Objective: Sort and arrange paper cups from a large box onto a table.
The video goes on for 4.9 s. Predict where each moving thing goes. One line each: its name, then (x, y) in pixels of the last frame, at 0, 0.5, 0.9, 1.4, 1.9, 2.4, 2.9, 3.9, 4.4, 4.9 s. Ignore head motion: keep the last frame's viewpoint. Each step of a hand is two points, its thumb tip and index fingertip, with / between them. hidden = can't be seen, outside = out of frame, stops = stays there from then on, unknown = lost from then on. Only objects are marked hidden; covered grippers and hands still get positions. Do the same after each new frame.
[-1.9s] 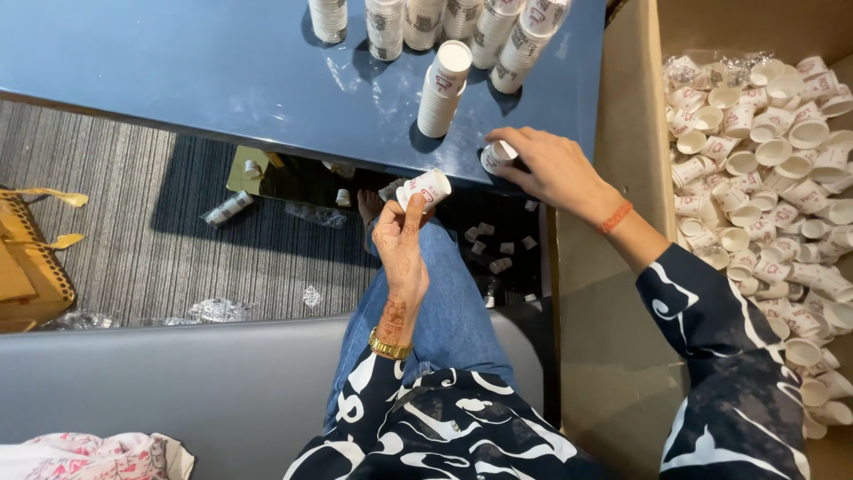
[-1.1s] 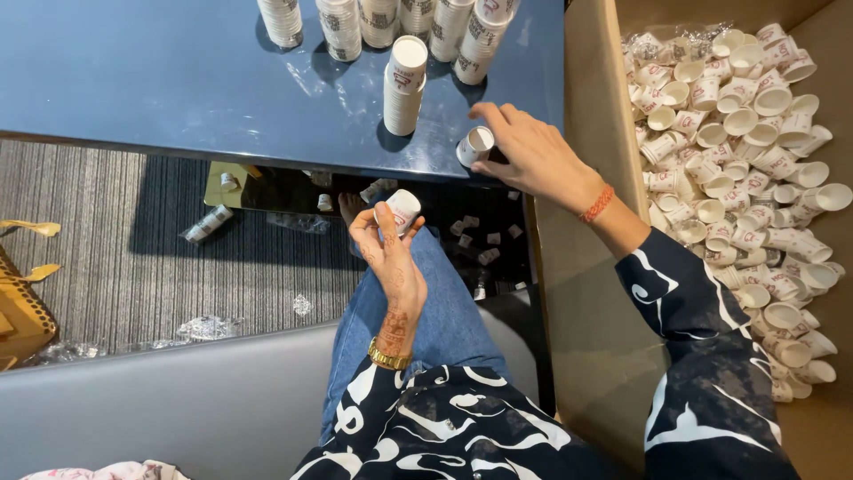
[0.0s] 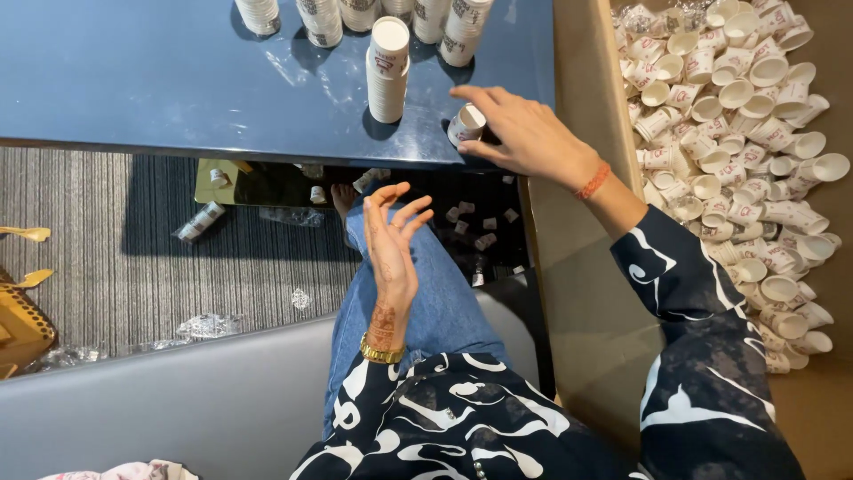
white paper cup: (468, 124) (490, 120) stops
bunch of paper cups: hidden hidden hidden hidden (798, 310) outside (568, 153) (442, 210) (439, 214) (452, 201)
left hand: (367, 199)/(397, 188) (299, 207)/(311, 203) (263, 219)/(276, 204) (271, 207)/(287, 205) (249, 217)/(259, 214) (242, 220)/(255, 216) (394, 197)/(413, 178) (418, 206)/(426, 185) (420, 209)/(423, 187) (429, 205)/(416, 187)
right hand: (467, 137)/(465, 89) (717, 172)/(729, 166) (783, 285)/(834, 296) (740, 290)/(787, 285) (754, 292)/(804, 289) (811, 228)/outside (536, 215)/(554, 151) (445, 264)/(420, 221) (445, 262)/(422, 218) (453, 235)/(441, 185)

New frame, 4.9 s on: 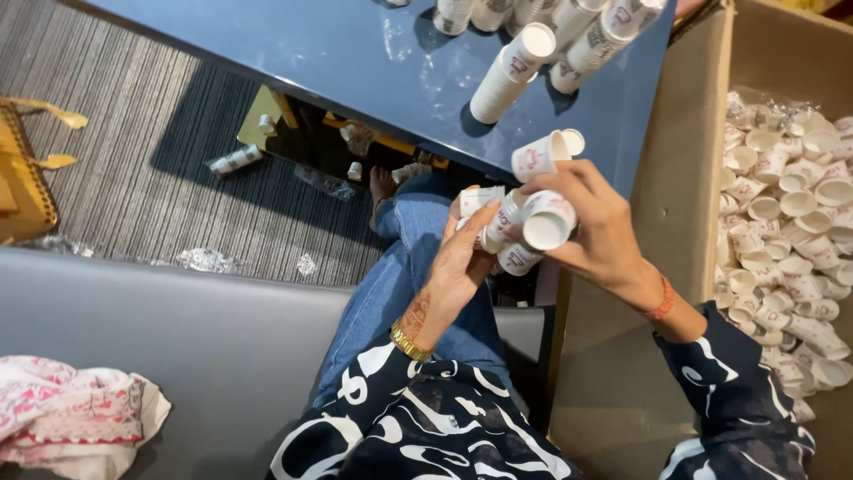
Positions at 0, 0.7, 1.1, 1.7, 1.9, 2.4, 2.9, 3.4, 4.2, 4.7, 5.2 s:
bunch of paper cups: (520, 211) (513, 228) (515, 222) (506, 228) (500, 227) (505, 224) (499, 220) (492, 214) (468, 211) stops
white paper cup: hidden hidden hidden (626, 136) (666, 102) (628, 130) (626, 141) (622, 141) stops
white paper cup: hidden (656, 134) (697, 141) (734, 116) (737, 93) (650, 122) (648, 132) (644, 136) (704, 115) (700, 126) (688, 138)
left hand: (491, 208)/(480, 187) (513, 226)/(507, 178) (505, 215)/(508, 182) (494, 219)/(496, 180) (490, 217)/(492, 181) (489, 210)/(494, 176) (485, 205)/(491, 175) (479, 200)/(485, 170) (453, 199)/(461, 171) (452, 199)/(460, 170) (446, 196)/(456, 166)
right hand: (518, 241)/(527, 190) (640, 129)/(585, 160) (570, 145)/(535, 176) (633, 132)/(604, 136) (652, 113)/(671, 95) (623, 129)/(649, 113) (615, 140)/(640, 124) (607, 146)/(644, 127) (650, 119)/(681, 108) (645, 126)/(674, 110) (633, 143)/(661, 125)

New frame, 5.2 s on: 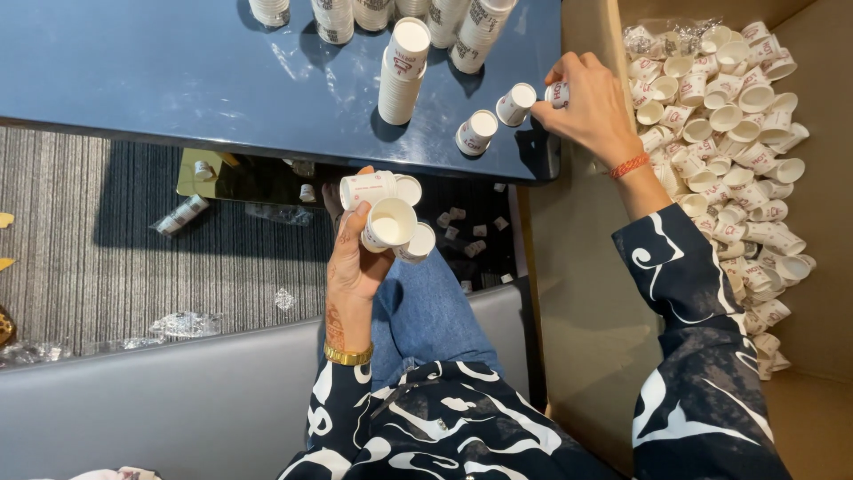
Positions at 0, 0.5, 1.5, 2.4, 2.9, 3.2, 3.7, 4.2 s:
bunch of paper cups: (388, 213) (387, 214) (384, 212) (369, 211) stops
white paper cup: (516, 104) (516, 104) (516, 104) (491, 112) (449, 134) (455, 132) (455, 134) hidden
white paper cup: (557, 95) (555, 98) (520, 100) (520, 100) (520, 100) (520, 100) (486, 86) (454, 126)
left hand: (363, 206)/(370, 173) (362, 204)/(369, 171) (360, 202)/(366, 171) (342, 201)/(348, 170) (344, 202)/(349, 168) (341, 202)/(347, 169) (340, 204)/(345, 170) (349, 199)/(354, 170)
right hand: (538, 105)/(558, 81) (534, 108)/(558, 85) (456, 154)/(463, 113) (502, 105)/(519, 73) (459, 143)/(467, 116) (464, 141)/(467, 113) (495, 100)/(505, 62) (430, 196)/(429, 139)

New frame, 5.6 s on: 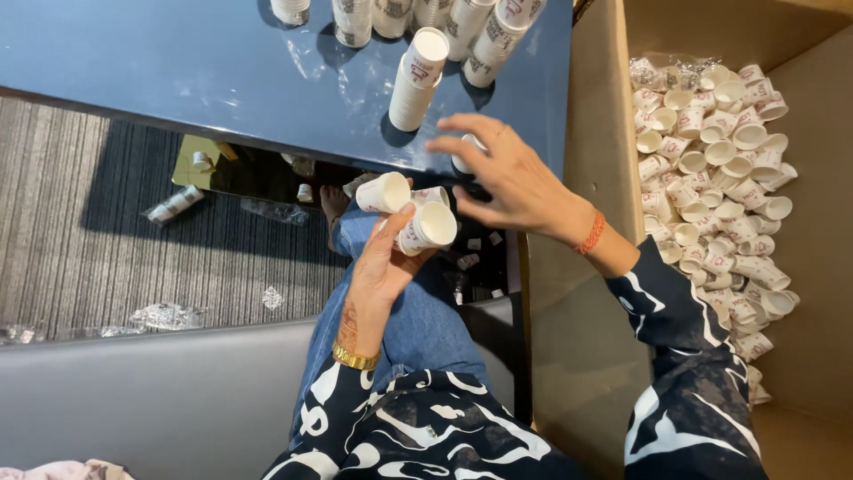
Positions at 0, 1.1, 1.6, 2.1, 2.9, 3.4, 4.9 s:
bunch of paper cups: (411, 213) (404, 210) (417, 217) (398, 202) (405, 205) (410, 214) (386, 223)
white paper cup: hidden hidden (428, 201) (471, 150) (486, 141) (490, 141) hidden
white paper cup: hidden hidden hidden hidden hidden (428, 199) (484, 154)
left hand: (405, 209)/(408, 190) (381, 197)/(390, 192) (395, 199)/(407, 195) (382, 199)/(388, 186) (382, 200)/(392, 187) (399, 205)/(408, 195) (387, 202)/(394, 192)
right hand: (461, 191)/(438, 140) (475, 162)/(480, 121) (433, 227)/(419, 178) (472, 193)/(483, 136) (476, 156)/(499, 119) (438, 217)/(430, 171) (474, 185)/(483, 137)

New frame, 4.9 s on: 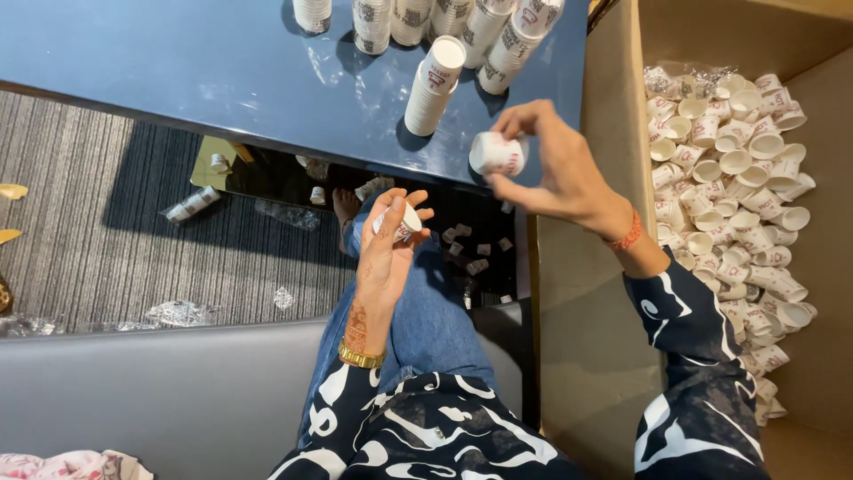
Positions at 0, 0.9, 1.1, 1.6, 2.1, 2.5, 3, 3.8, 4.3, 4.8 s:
bunch of paper cups: (399, 223) (416, 207) (436, 217) (506, 128) (510, 122) stops
white paper cup: (497, 155) (499, 127) (501, 131) hidden hidden hidden hidden hidden hidden hidden
bunch of paper cups: hidden hidden hidden hidden hidden hidden hidden hidden (694, 114) (564, 131)
left hand: (401, 202)/(407, 192) (387, 204)/(416, 182) (427, 210)/(430, 191) (418, 203)/(421, 194) (422, 200)/(394, 167) (440, 209)/(399, 161) (446, 223)/(401, 168) (436, 237)/(399, 166) (422, 219)/(390, 161) (472, 244)/(430, 152)
right hand: (487, 186)/(497, 138) (475, 160)/(500, 110) (446, 233)/(427, 193) (498, 146)/(508, 100) (745, 89)/(750, 92) (646, 181)/(667, 173) (597, 159)/(629, 103) (596, 123)/(602, 95) (675, 131)/(689, 110) (559, 168)/(573, 117)

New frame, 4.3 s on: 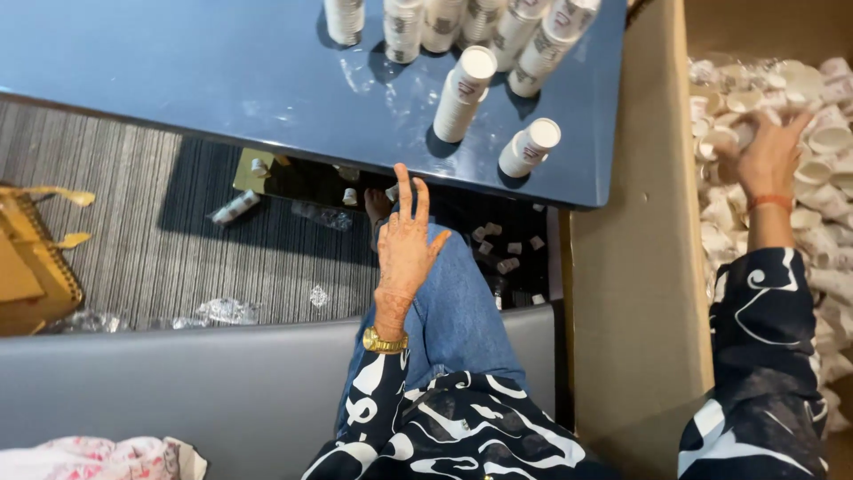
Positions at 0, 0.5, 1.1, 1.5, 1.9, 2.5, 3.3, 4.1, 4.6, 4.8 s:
bunch of paper cups: (749, 131) (597, 164) (484, 238) (482, 240) (475, 237) (456, 238) (452, 237) (436, 250) (447, 241) (460, 244)
white paper cup: hidden hidden (502, 222) (506, 218) (509, 216) (562, 152) (531, 147) hidden hidden hidden
white paper cup: hidden hidden hidden hidden hidden (460, 198) (465, 201) (519, 156) (536, 149) (545, 143)
left hand: (449, 239)/(419, 181) (497, 273)/(458, 177) (481, 280)/(450, 189) (476, 272)/(468, 203) (472, 267)/(459, 198) (466, 261)/(451, 194) (457, 262)/(447, 193) (417, 258)/(442, 192) (432, 243)/(446, 187) (436, 239)/(462, 194)
right hand: (726, 149)/(743, 126) (591, 201)/(606, 150) (491, 255)/(481, 210) (499, 252)/(491, 204) (498, 249)/(493, 207) (542, 169)/(554, 129) (515, 168)/(531, 119) (523, 195)/(510, 152) (522, 171)/(524, 116) (492, 196)/(486, 153)

